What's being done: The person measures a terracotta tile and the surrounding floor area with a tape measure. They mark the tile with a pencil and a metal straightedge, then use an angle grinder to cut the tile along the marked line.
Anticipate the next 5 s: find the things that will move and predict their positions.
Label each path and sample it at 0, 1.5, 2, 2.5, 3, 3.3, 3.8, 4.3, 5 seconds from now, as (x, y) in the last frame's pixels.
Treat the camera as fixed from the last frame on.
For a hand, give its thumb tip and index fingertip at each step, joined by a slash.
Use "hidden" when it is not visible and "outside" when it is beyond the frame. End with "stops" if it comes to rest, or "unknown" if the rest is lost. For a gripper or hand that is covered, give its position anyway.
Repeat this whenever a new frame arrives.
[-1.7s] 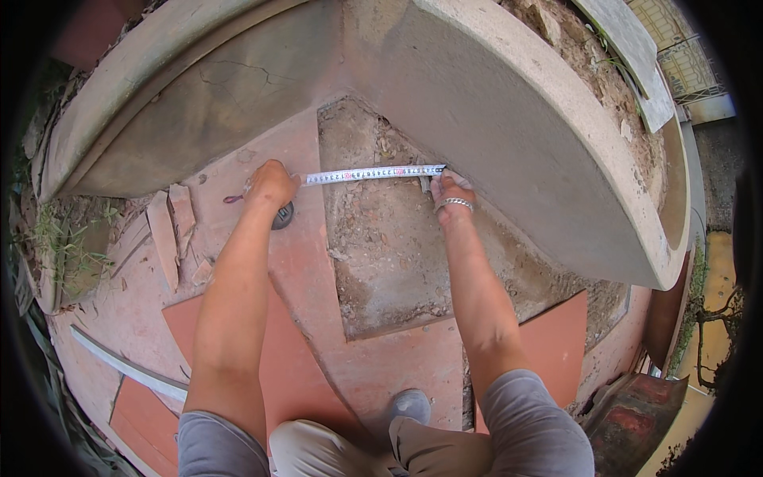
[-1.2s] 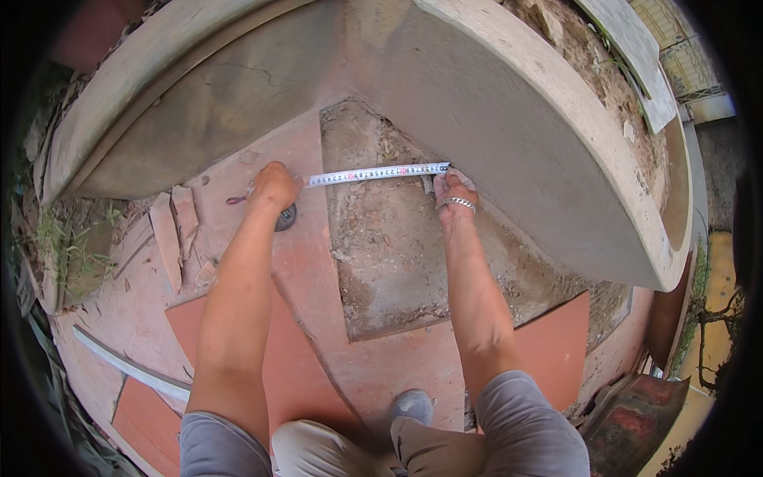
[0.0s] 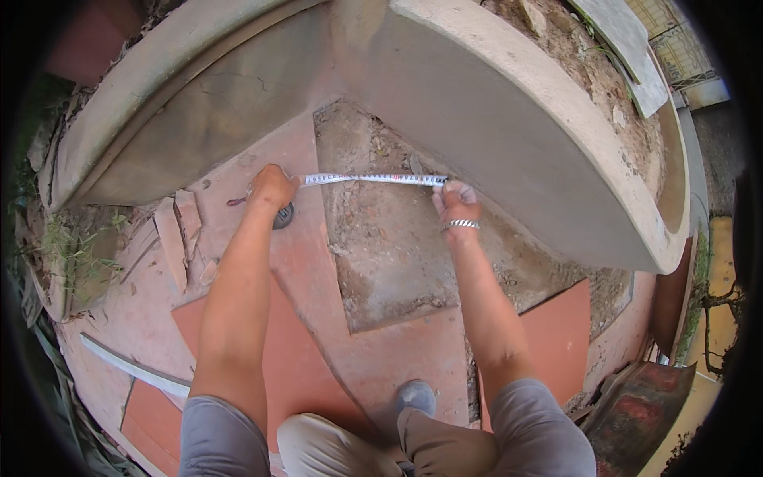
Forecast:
teal tape measure with white blade: (366, 178) (408, 315) (427, 323) (414, 310) (434, 302) (451, 297) stops
left hand: (300, 181)/(279, 185) (414, 370)/(418, 373) (430, 336)/(428, 338) (408, 340)/(403, 335) (379, 369)/(366, 353) (377, 379)/(361, 345) (379, 386)/(362, 345) stops
right hand: (445, 185)/(449, 183) (420, 371)/(408, 364) (454, 394)/(444, 394) (451, 400)/(444, 404) (454, 392)/(446, 396) (463, 383)/(455, 387) (460, 378)/(453, 382) stops

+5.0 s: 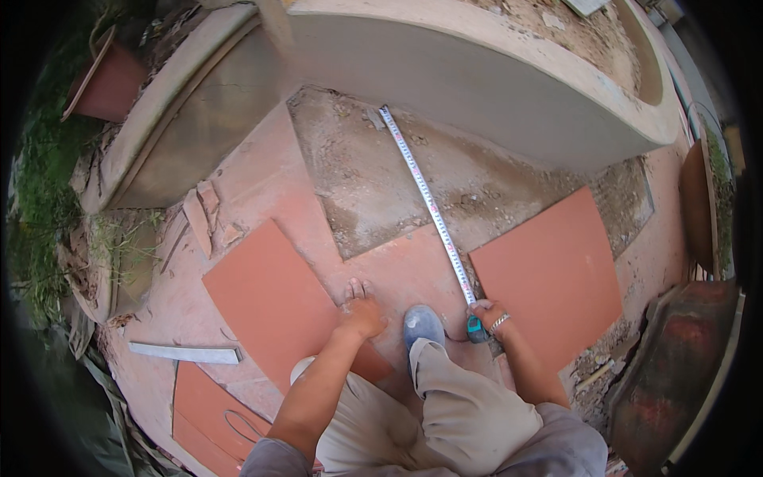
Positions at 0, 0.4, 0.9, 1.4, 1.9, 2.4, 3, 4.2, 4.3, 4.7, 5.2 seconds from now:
left hand: (385, 320)/(363, 281) (386, 320)/(362, 282) (392, 315)/(366, 281) (475, 433)/(587, 461) (434, 385)/outside (422, 384)/outside (386, 322)/(367, 299) (375, 343)/(354, 306) stops

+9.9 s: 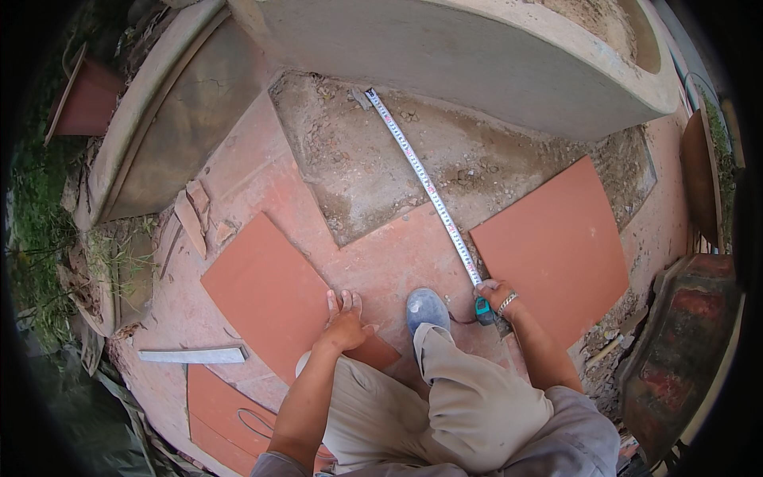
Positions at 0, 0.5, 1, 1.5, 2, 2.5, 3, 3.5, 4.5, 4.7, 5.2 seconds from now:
teal tape measure with white blade: (438, 203) (437, 203) (437, 200) (436, 202) (436, 203) (399, 190) (364, 195) (278, 222) (379, 296) (370, 301) (371, 315)
right hand: (479, 287)/(478, 295) (478, 287)/(477, 294) (478, 287)/(476, 292) (478, 285)/(477, 292) (478, 286)/(477, 293) (465, 291)/(465, 300) (454, 292)/(454, 300) (390, 292)/(392, 297) (341, 213)/(348, 213) (322, 227)/(330, 230) (317, 254)/(320, 252)

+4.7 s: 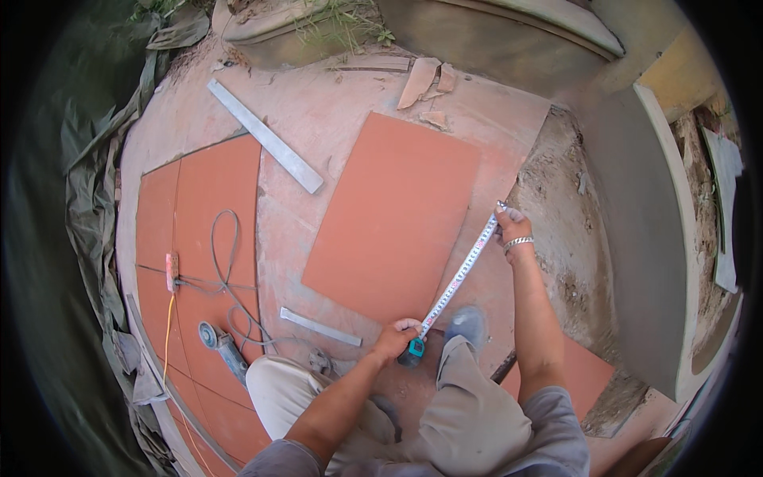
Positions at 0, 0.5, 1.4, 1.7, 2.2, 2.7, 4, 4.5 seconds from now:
teal tape measure with white blade: (457, 280) (434, 289) (443, 289) (443, 290) (444, 289) (446, 287) (414, 283) (402, 277)
left hand: (420, 326)/(423, 328) (407, 339)/(410, 339) (421, 338)/(423, 337) (422, 338)/(425, 338) (424, 338)/(426, 337) (424, 338)/(426, 338) (393, 332)/(395, 334) (373, 323)/(375, 324)
right hand: (498, 207)/(495, 215) (462, 213)/(464, 215) (466, 206)/(467, 211) (465, 206)/(467, 211) (466, 203)/(467, 207) (465, 204)/(467, 210) (438, 202)/(441, 206) (438, 202)/(440, 208)

